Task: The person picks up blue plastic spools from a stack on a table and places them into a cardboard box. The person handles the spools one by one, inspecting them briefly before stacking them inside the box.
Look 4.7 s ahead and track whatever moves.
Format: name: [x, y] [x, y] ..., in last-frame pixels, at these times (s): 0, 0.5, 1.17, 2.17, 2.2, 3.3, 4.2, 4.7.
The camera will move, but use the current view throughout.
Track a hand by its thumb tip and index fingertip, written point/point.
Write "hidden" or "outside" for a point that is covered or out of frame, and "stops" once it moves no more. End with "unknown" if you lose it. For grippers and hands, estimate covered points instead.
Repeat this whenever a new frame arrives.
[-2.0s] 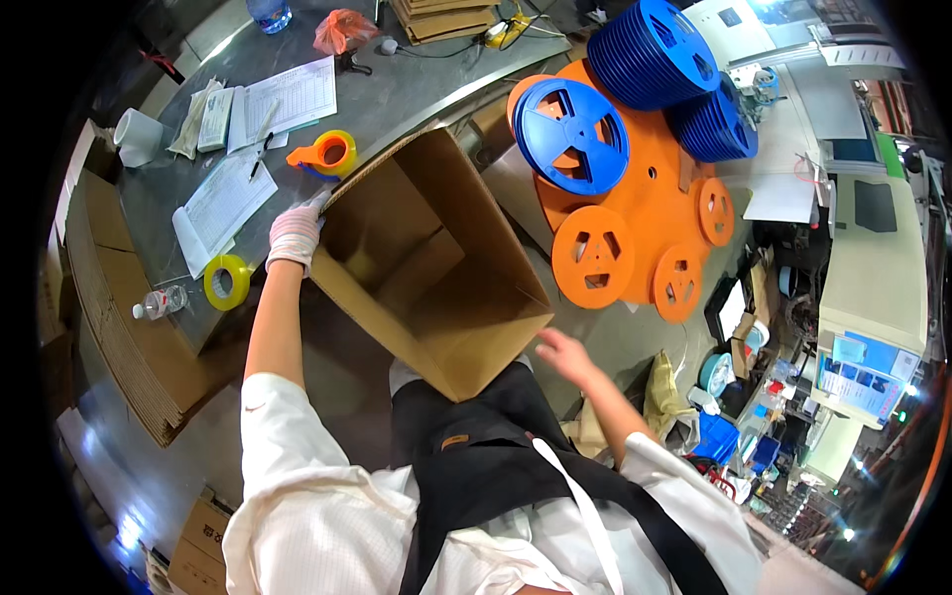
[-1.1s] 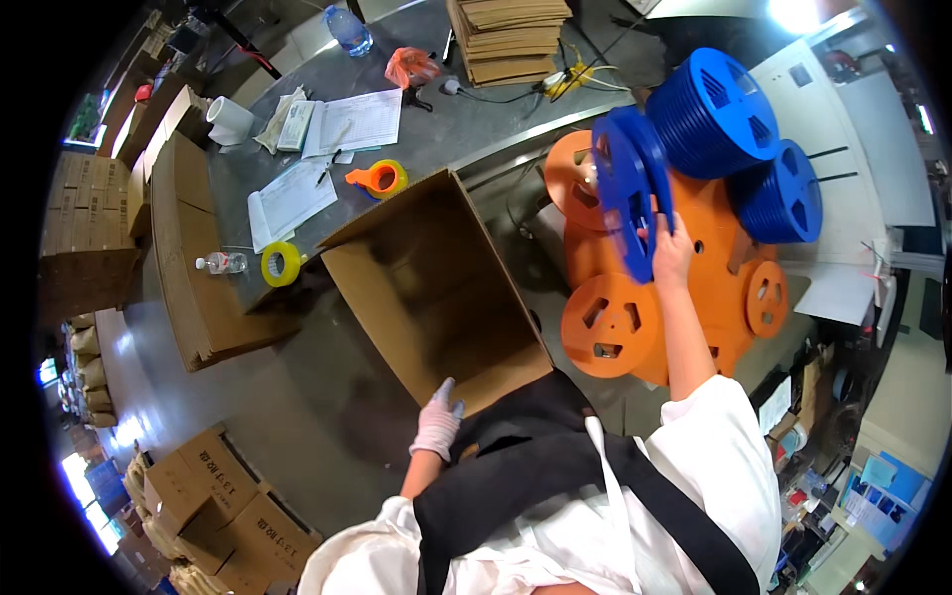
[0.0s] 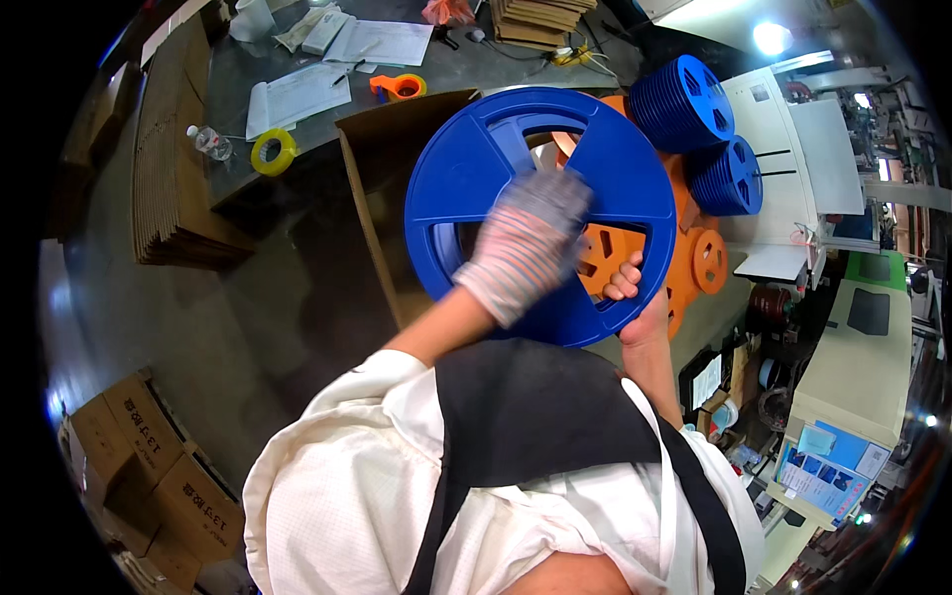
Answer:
blue plastic spool: [538, 216] [604, 239] [588, 205] [441, 205] [441, 207] hidden hidden [437, 230]
blue plastic spool: hidden hidden [612, 199] [635, 212] [633, 210] [549, 224] [496, 209] [595, 140]
left hand: [581, 240]/[579, 190] [492, 188]/[473, 159] [576, 231]/[541, 194] [403, 228]/[466, 199] [398, 232]/[458, 200] [508, 248]/[560, 247] [474, 217]/[532, 206] [443, 232]/[460, 228]
right hand: [651, 253]/[637, 256] [690, 272]/[664, 277] [639, 243]/[619, 226] [724, 264]/[699, 239] [724, 265]/[699, 240] [477, 306]/[481, 208] [609, 235]/[601, 221] [583, 236]/[602, 200]

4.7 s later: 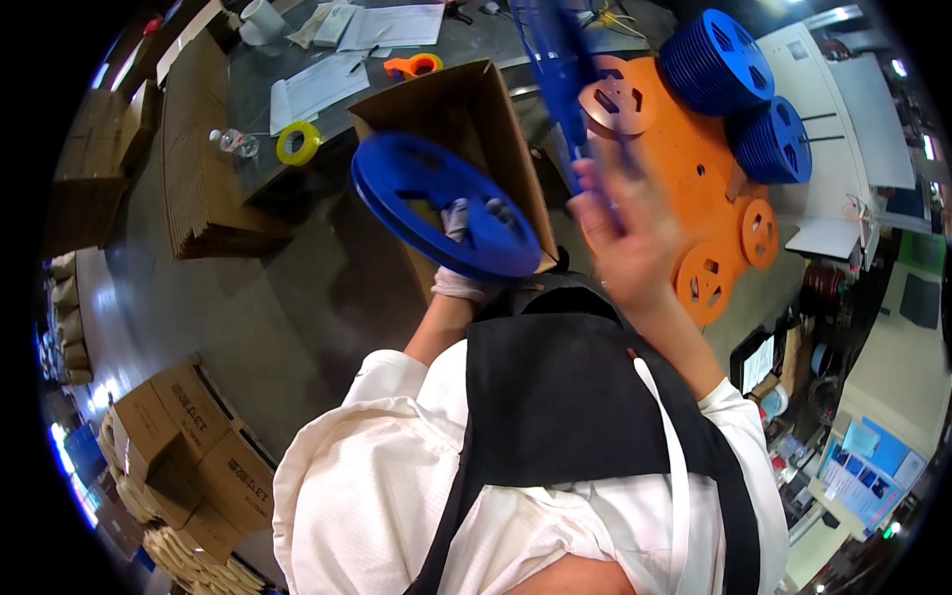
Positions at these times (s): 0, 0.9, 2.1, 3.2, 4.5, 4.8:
blue plastic spool: [573, 89] [517, 187] [459, 204] hidden hidden hidden
stack of blue plastic spools: [717, 62] [717, 62] [717, 62] [724, 56] [658, 184] [615, 234]
left hand: [457, 207]/[479, 202] [463, 234]/[501, 219] [463, 203]/[465, 201] [491, 292]/[482, 294] [674, 206]/[685, 168] [611, 174]/[614, 157]
right hand: [573, 201]/[588, 157] [455, 334]/[404, 295] [581, 272]/[574, 265] [685, 44]/[696, 56] [657, 260]/[644, 247] [618, 318]/[603, 297]

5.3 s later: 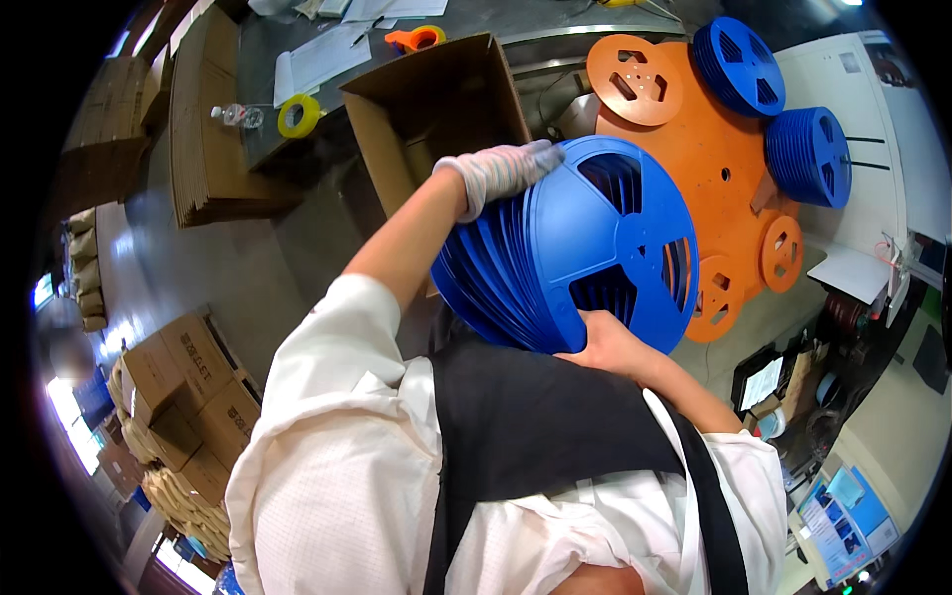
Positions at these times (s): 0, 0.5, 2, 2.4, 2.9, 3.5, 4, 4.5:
stack of blue plastic spools: [573, 250] [539, 246] [484, 240] [471, 275] [504, 230] [545, 239] [577, 212] [590, 215]
blue plastic spool: hidden hidden [534, 200] [511, 228] [398, 171] [420, 196] [432, 200] [448, 205]
left hand: [564, 158]/[540, 166] [476, 197]/[476, 196] [465, 285]/[484, 246] [445, 281]/[463, 261] [366, 270]/[380, 252] [441, 230]/[434, 223] [485, 163]/[468, 144] [553, 263]/[562, 219]
right hand: [551, 363]/[544, 324] [549, 365]/[549, 334] [739, 261]/[695, 268] [725, 232]/[680, 198] [768, 268]/[717, 227] [739, 273]/[715, 244] [759, 302]/[738, 281] [758, 292]/[726, 275]

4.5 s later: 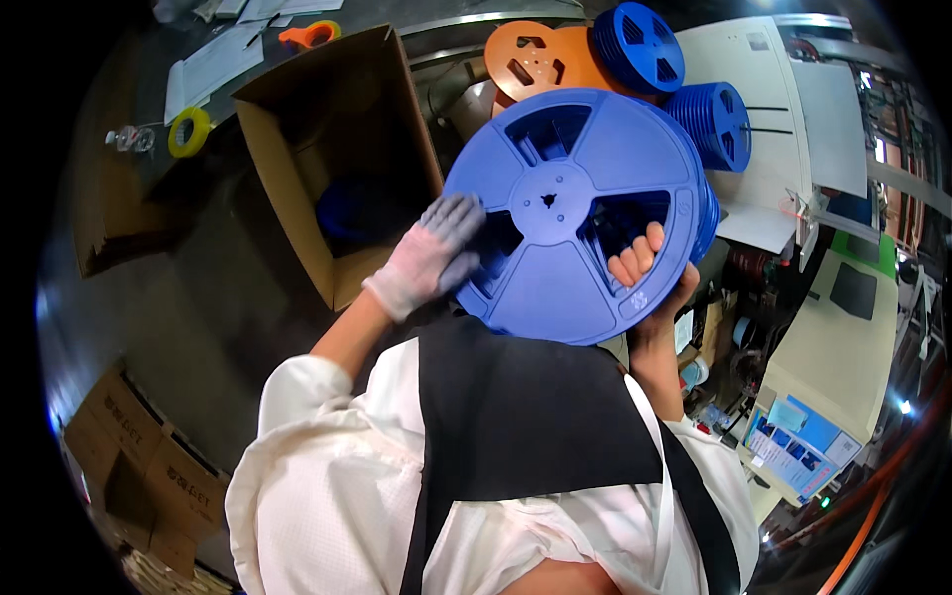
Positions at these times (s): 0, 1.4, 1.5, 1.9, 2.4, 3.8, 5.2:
stack of blue plastic spools: [577, 216] [552, 211] [545, 216] [532, 238] [535, 242] [544, 219] [619, 239]
blue plastic spool: [562, 208] [350, 187] [344, 185] [362, 197] [367, 210] hidden hidden
blue plastic spool: hidden hidden hidden hidden hidden [536, 200] [443, 171]
left hand: [476, 258]/[479, 211] [321, 284]/[327, 267] [326, 267]/[328, 255] [362, 240]/[360, 236] [367, 224]/[364, 235] [568, 220]/[568, 168] [375, 271]/[379, 247]
right hand: [693, 261]/[658, 249] [646, 217]/[622, 202] [642, 222]/[618, 208] [613, 245]/[588, 240] [603, 253]/[584, 256] [668, 262]/[637, 268] [689, 234]/[669, 221]

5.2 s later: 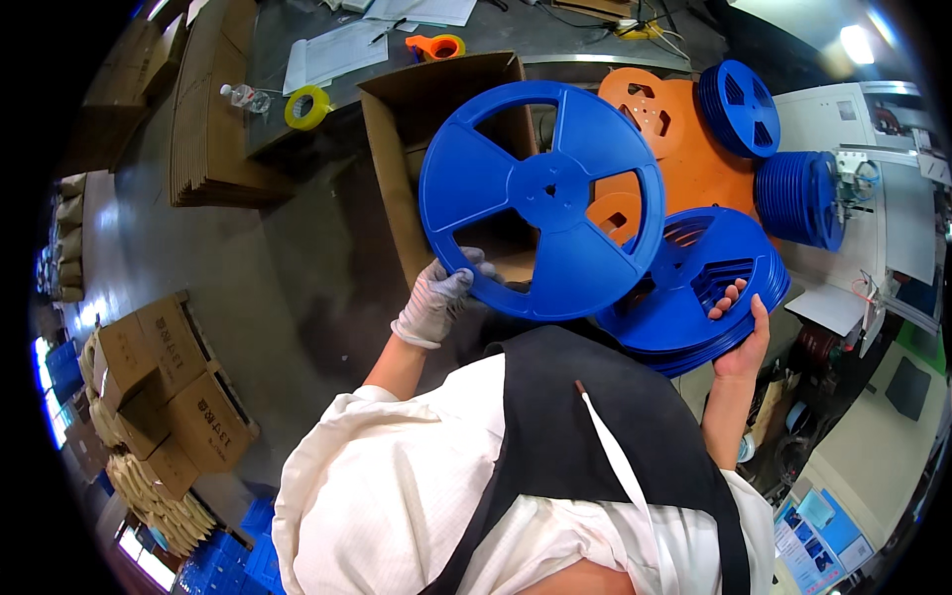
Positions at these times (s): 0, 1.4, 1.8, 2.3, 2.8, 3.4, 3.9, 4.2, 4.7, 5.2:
stack of blue plastic spools: [692, 290] [680, 265] [670, 286] [681, 293] [672, 288] [673, 296] [666, 248] [655, 243] [645, 280] [682, 288]
blue plastic spool: [544, 196] hidden [450, 214] hidden hidden hidden hidden hidden hidden hidden
blue plastic spool: hidden [680, 259] [660, 259] [516, 185] [487, 195] [453, 203] [450, 213] [450, 213] [450, 213] hidden
blue plastic spool: hidden hidden hidden hidden hidden hidden [664, 247] [652, 245] [622, 256] [534, 190]
left hand: [468, 271]/[475, 252] [584, 289]/[605, 238] [541, 284]/[565, 272] [454, 276]/[465, 259] [439, 277]/[446, 263] [456, 236]/[446, 228] [534, 257]/[564, 244] [524, 262]/[550, 256] [512, 270]/[526, 259] [469, 281]/[466, 264]
right hand: [755, 296]/[740, 280] [772, 363]/[751, 346] [776, 291]/[749, 263] [757, 302]/[736, 286] [750, 300]/[729, 282] [746, 311]/[728, 292] [776, 354]/[754, 345] [776, 351]/[751, 344] [761, 286]/[728, 254] [745, 292]/[725, 264]

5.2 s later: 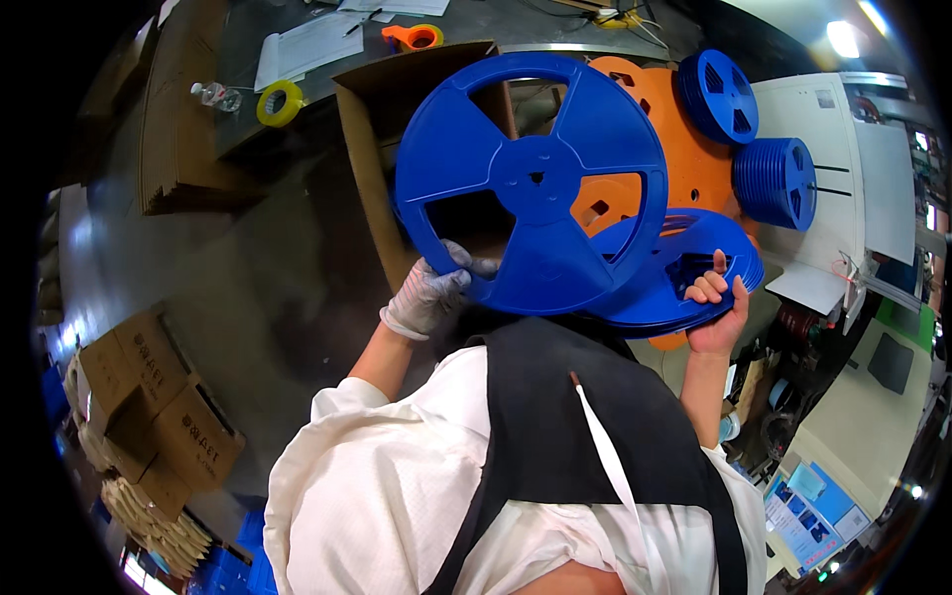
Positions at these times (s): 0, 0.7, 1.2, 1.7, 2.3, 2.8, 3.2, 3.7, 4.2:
stack of blue plastic spools: [677, 275] [665, 283] [679, 269] [679, 238] [685, 290] [672, 269] [671, 272] [686, 234] [706, 259]
blue plastic spool: [533, 180] [420, 200] [439, 193] [439, 193] [439, 193] [439, 193] [439, 193] hidden hidden
blue plastic spool: hidden hidden [685, 258] [714, 247] [557, 178] [479, 172] [462, 173] [458, 189] [458, 189]
blue plastic spool: hidden hidden hidden hidden hidden hidden hidden [686, 228] [603, 162]
left hand: [466, 276]/[461, 259] [436, 232]/[426, 225] [503, 215]/[481, 172] [541, 249]/[564, 239] [489, 268]/[490, 254] [456, 245]/[454, 230] [469, 212]/[444, 187] [562, 244]/[597, 239] [528, 254]/[535, 235]
right hand: [738, 277]/[718, 250] [732, 296]/[718, 275] [755, 317]/[739, 306] [796, 327]/[768, 321] [736, 266]/[714, 254] [734, 271]/[716, 261] [736, 280]/[717, 270] [794, 318]/[768, 305] [791, 284]/[752, 244]

